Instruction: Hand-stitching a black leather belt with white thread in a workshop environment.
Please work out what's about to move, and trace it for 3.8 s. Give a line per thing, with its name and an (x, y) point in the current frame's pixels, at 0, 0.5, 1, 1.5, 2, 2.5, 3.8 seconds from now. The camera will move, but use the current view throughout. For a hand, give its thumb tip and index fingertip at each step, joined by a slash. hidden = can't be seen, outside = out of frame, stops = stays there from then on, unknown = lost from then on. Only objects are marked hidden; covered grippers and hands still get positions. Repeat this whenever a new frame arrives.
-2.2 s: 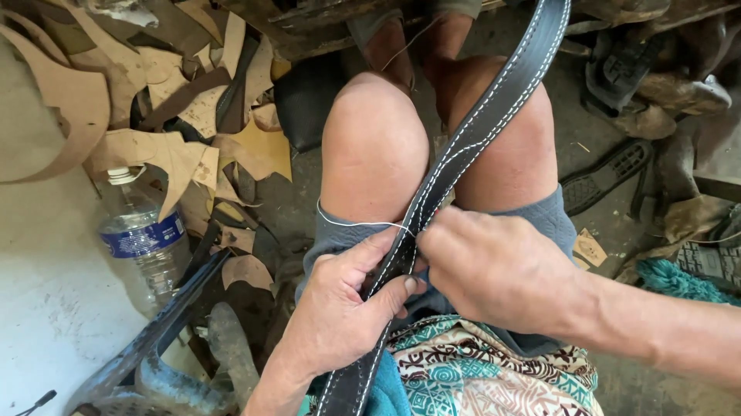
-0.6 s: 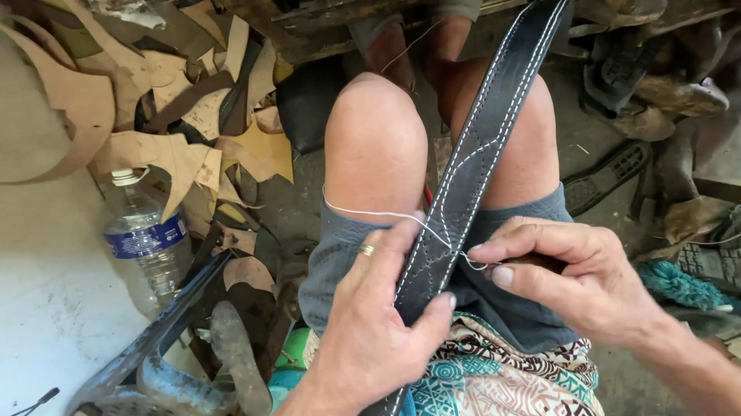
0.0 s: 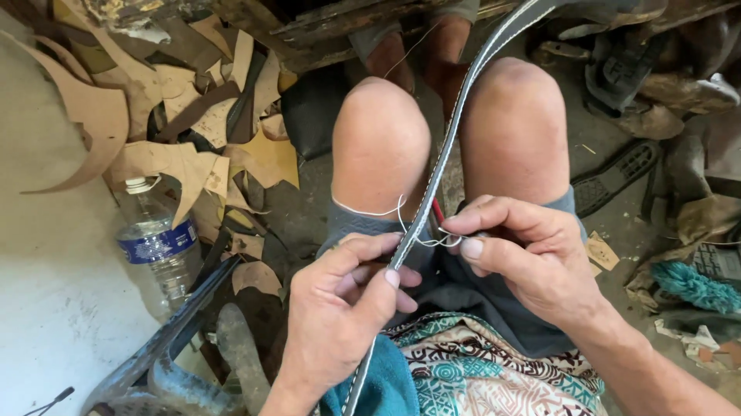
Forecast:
wooden-handled stitching awl: (492, 237) (475, 262) (475, 261) (472, 261) (475, 265) (469, 255) (475, 253)
left hand: (399, 275)/(406, 244) (393, 266)/(400, 255) (386, 262)/(400, 257) (387, 262)/(403, 256) (401, 275)/(410, 253) (384, 266)/(404, 253) (374, 261)/(391, 256)
right hand: (465, 248)/(452, 228) (444, 253)/(431, 241) (442, 253)/(432, 240) (438, 250)/(428, 240) (447, 256)/(431, 243) (440, 251)/(428, 238) (445, 243)/(426, 228)

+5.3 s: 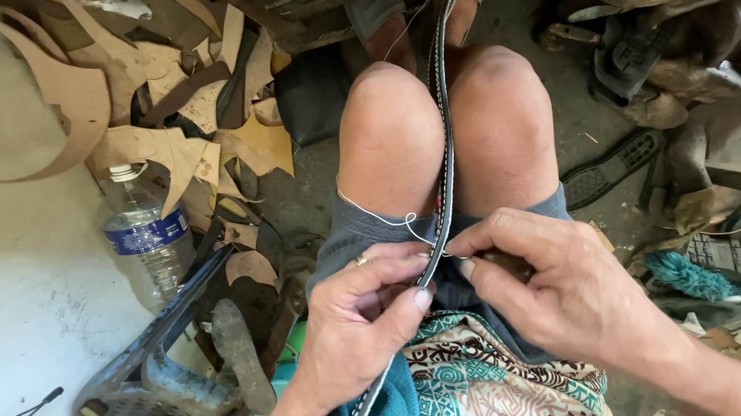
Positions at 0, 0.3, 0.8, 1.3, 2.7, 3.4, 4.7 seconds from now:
wooden-handled stitching awl: (505, 263) (494, 272) (486, 257) (500, 264) (492, 264) hidden (505, 278)
white thread: (409, 222) (408, 222) (410, 222) (405, 225) (343, 235) (345, 241) (423, 255)
left hand: (426, 297)/(430, 266) (432, 300)/(431, 264) (429, 303)/(426, 264) (416, 269)/(420, 236) (418, 254)/(436, 239) (414, 273)/(433, 261) (414, 267)/(426, 241)
right hand: (465, 264)/(453, 256) (463, 264)/(448, 250) (452, 260)/(449, 253) (462, 260)/(468, 252) (463, 275)/(467, 250) (470, 273)/(460, 247) (473, 284)/(478, 226)

